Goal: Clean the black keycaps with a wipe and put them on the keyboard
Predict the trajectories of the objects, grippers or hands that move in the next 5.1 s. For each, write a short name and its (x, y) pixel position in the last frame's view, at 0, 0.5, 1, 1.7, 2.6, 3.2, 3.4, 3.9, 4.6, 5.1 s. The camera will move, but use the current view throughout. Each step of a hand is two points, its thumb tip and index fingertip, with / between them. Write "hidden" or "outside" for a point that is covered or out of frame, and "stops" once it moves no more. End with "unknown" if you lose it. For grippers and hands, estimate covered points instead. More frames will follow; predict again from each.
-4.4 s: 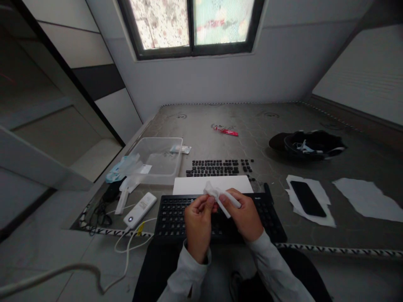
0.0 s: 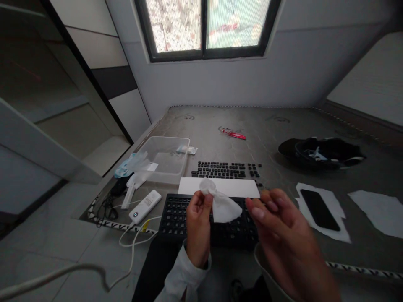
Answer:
white cleaning wipe: (222, 204) (224, 212) (223, 211) (220, 209) (232, 207) (224, 202) (221, 200) (220, 199) (225, 208) (228, 207)
left hand: (211, 196)/(212, 192) (215, 205)/(215, 196) (220, 207)/(219, 199) (217, 203)/(213, 196) (225, 205)/(222, 196) (217, 202)/(222, 200) (215, 202)/(219, 198) (216, 201)/(214, 198) (223, 205)/(224, 196) (224, 207)/(218, 202)
right hand: (264, 211)/(279, 209) (243, 207)/(257, 204) (229, 205)/(224, 201) (221, 207)/(217, 192) (231, 199)/(228, 188) (226, 204)/(220, 193) (224, 205)/(219, 197) (222, 205)/(218, 194) (227, 200)/(222, 192) (230, 197)/(226, 188)

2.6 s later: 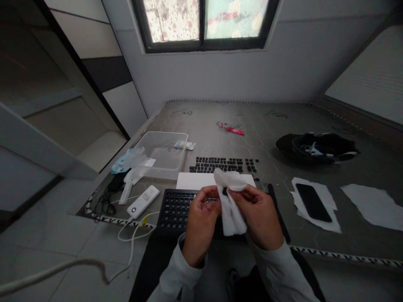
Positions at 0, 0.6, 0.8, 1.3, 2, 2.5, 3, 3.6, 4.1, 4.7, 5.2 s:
white cleaning wipe: (230, 201) (222, 196) (219, 194) (218, 193) (223, 203) (226, 201) (230, 194) (245, 198) (284, 198) (271, 204) (271, 203)
left hand: (223, 199)/(220, 190) (216, 197)/(220, 194) (214, 196)/(217, 192) (215, 196)/(212, 192) (222, 199)/(222, 190) (222, 202)/(216, 197) (219, 196)/(215, 192) (225, 202)/(228, 196) (232, 206)/(237, 204) stops
right hand: (229, 194)/(226, 183) (224, 198)/(218, 188) (222, 199)/(217, 192) (220, 200)/(216, 188) (225, 194)/(221, 187) (228, 191)/(224, 183) (231, 198)/(224, 187) (229, 196)/(227, 193) (269, 199)/(268, 200) (260, 206)/(261, 206) (260, 205)/(261, 205)

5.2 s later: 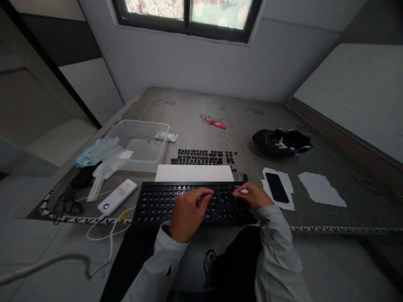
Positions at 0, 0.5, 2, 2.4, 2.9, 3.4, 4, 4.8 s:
white cleaning wipe: (244, 191) (243, 191) (243, 189) (243, 190) (226, 210) (214, 213) (196, 196) (198, 187)
left hand: (210, 196)/(215, 195) (211, 196)/(215, 195) (211, 199)/(216, 197) (210, 199)/(216, 197) (225, 211)/(226, 203) (213, 209)/(217, 213) (188, 184)/(193, 183) (195, 177)/(199, 185)
right hand: (234, 194)/(236, 193) (234, 193)/(236, 193) (234, 196)/(240, 193) (235, 196)/(239, 192) (240, 196)/(223, 190) (225, 214)/(224, 196) (245, 171)/(246, 176) (236, 154)/(237, 151)

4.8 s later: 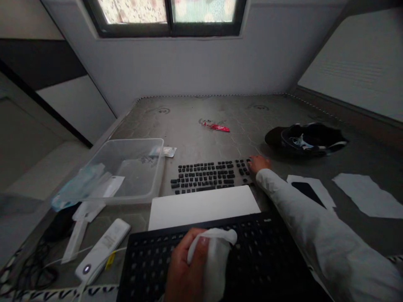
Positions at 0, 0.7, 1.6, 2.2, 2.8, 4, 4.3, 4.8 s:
white cleaning wipe: (215, 254) (220, 272) (212, 299) (212, 269) (221, 293) (228, 285) (233, 277) (229, 292)
black keycap: (249, 160) (256, 168) hidden hidden hidden hidden hidden hidden
left hand: (207, 235)/(214, 243) (209, 247)/(213, 241) (195, 298)/(207, 262) (205, 275)/(206, 247) (211, 276)/(207, 260) (213, 277)/(213, 251) (214, 273)/(216, 251) (204, 271)/(208, 257)
right hand: (249, 163)/(250, 159) (258, 168)/(255, 167) (218, 294)/(223, 279) (242, 264)/(226, 232) (214, 285)/(202, 253) (218, 264)/(209, 244) (219, 261)/(214, 244) (215, 267)/(212, 254)

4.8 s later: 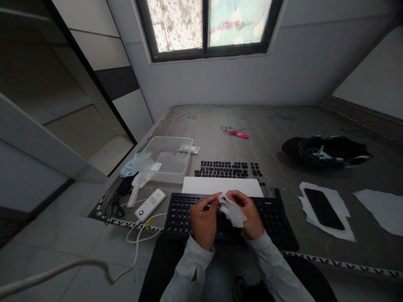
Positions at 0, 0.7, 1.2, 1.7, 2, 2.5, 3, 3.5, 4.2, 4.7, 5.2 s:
white cleaning wipe: (232, 211) (233, 210) (234, 210) (233, 212) (234, 211) (234, 210) (230, 206) (224, 205) (228, 201) (230, 200) (231, 204)
left hand: (219, 200)/(222, 196) (218, 201)/(221, 200) (220, 201)/(222, 199) (221, 202)/(218, 201) (224, 202)/(221, 202) (225, 204)/(223, 200) (221, 202)/(221, 202) (220, 201)/(222, 198) (220, 200)/(222, 202) (224, 206)/(229, 201) (228, 203)/(227, 196)
right hand: (225, 198)/(224, 197) (227, 198)/(220, 196) (229, 198)/(224, 200) (227, 201)/(221, 197) (229, 199)/(223, 200) (228, 198)/(232, 206) (226, 200)/(220, 196) (224, 198)/(223, 197) (229, 194)/(225, 192) (232, 192)/(227, 192) (229, 196)/(226, 197)

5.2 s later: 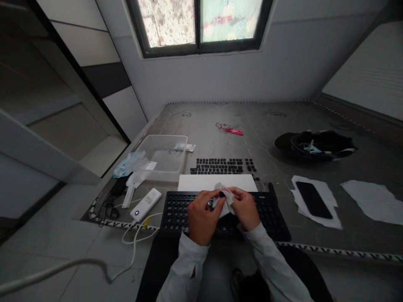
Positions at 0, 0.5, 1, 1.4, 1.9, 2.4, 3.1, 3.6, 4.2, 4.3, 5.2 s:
white cleaning wipe: (225, 200) (240, 202) (236, 206) (251, 202) (272, 201) (271, 200) (270, 200) (269, 200) (269, 200) (270, 200) (267, 196)
black keycap: (222, 195) (213, 192) (220, 197) (236, 194) hidden hidden hidden hidden hidden hidden hidden
left hand: (223, 200)/(222, 193) (208, 192)/(217, 191) (219, 195)/(227, 202) (227, 200)/(231, 197) (228, 202)/(232, 202) stops
right hand: (224, 192)/(221, 193) (236, 191)/(236, 192) (225, 199)/(221, 193) (239, 195)/(238, 194) (258, 200)/(259, 200) (258, 200)/(258, 200) (258, 200)/(258, 200) (257, 199)/(258, 200) (257, 200)/(258, 201) (257, 200)/(258, 200) (257, 200)/(262, 197)

